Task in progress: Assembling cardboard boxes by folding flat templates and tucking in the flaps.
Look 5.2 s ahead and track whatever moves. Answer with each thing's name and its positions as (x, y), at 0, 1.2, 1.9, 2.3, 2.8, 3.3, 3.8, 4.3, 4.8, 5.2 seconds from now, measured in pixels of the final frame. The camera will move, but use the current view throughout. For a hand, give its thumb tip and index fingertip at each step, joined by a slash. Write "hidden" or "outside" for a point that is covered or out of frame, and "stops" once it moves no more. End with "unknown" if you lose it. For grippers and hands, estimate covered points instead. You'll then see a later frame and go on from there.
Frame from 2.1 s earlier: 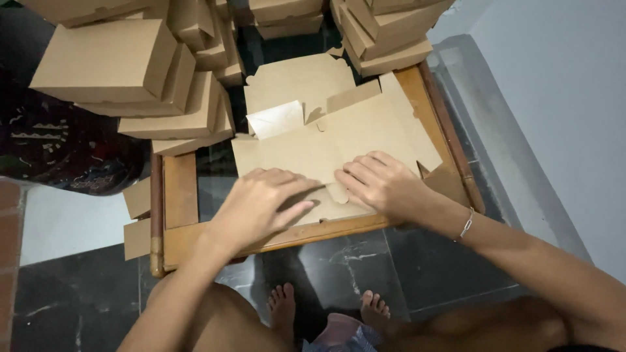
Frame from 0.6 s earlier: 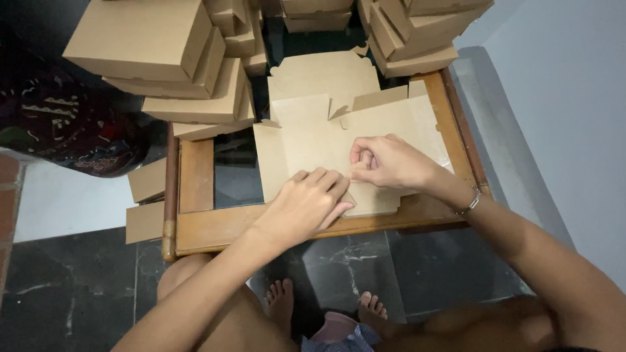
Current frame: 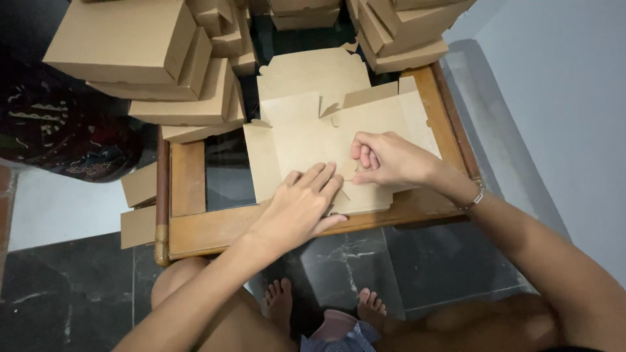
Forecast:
partly folded brown cardboard box template: (339, 150) (339, 148) (340, 148) (338, 146) (342, 144) (347, 139) (349, 144) (309, 124) (279, 138) (278, 139)
left hand: (341, 218)/(339, 176) (340, 217)/(337, 175) (342, 216)/(345, 166) (339, 213)/(341, 165) (338, 212)/(342, 169) (321, 225)/(334, 168) (281, 169)/(257, 134) (209, 153)/(213, 122) (251, 173)/(247, 154) (312, 190)/(306, 176)
right hand: (357, 183)/(361, 162) (352, 182)/(369, 151) (347, 179)/(358, 152) (350, 180)/(367, 155) (369, 179)/(390, 156) (402, 215)/(394, 168) (415, 178)/(401, 168) (370, 184)/(359, 170) (331, 187)/(330, 174) (331, 184)/(333, 181)

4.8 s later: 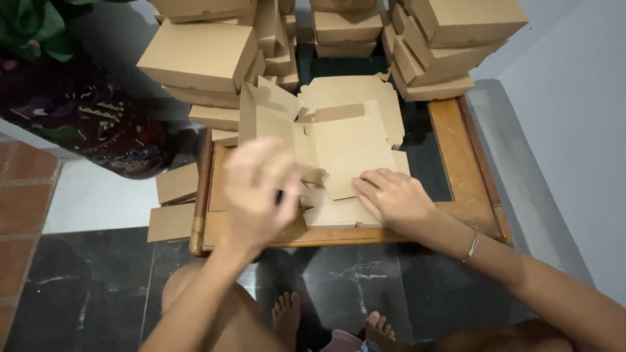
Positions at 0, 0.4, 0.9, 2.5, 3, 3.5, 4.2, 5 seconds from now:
left hand: (295, 172)/(296, 155) (340, 196)/(336, 183) (337, 181)/(337, 180) (346, 181)/(346, 168) (357, 179)/(349, 173) (356, 176)/(348, 172) (339, 176)/(340, 172) (329, 178)/(339, 166)
right hand: (359, 194)/(358, 183) (358, 192)/(360, 190) (354, 178)/(357, 181) (387, 207)/(389, 175) unknown

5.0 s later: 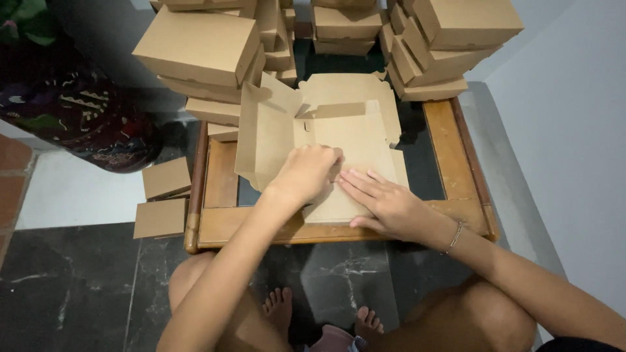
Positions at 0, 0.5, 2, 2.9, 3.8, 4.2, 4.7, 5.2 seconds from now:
left hand: (325, 174)/(335, 163) (321, 172)/(339, 161) (340, 168)/(338, 159) (330, 159)/(335, 153) (338, 155)/(338, 147) (353, 174)/(349, 164) (357, 179)/(356, 181) (365, 190)/(356, 189)
right hand: (350, 227)/(340, 181) (368, 213)/(363, 173) (338, 209)/(349, 195) (379, 198)/(375, 182) (341, 197)/(346, 187) (389, 201)/(385, 166) (384, 196)/(384, 170) (387, 187)/(386, 177)

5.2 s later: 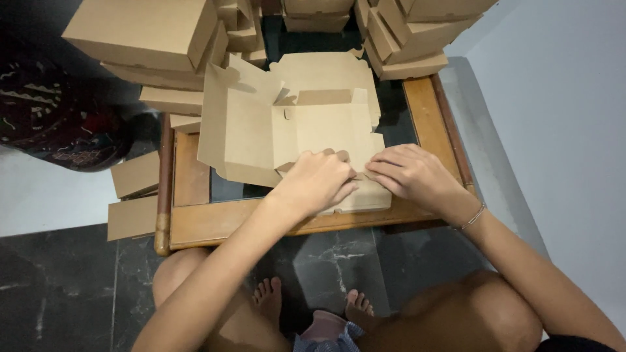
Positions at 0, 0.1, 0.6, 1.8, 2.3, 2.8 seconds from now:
left hand: (350, 182)/(341, 181) (351, 185)/(341, 182) (357, 194)/(348, 179) (363, 202)/(360, 164) (361, 195)/(357, 163) (360, 196)/(357, 164)
right hand: (373, 177)/(372, 167) (372, 175)/(373, 168) (366, 169)/(377, 160) (374, 171)/(388, 123) (371, 170)/(382, 128) (372, 171)/(384, 128)

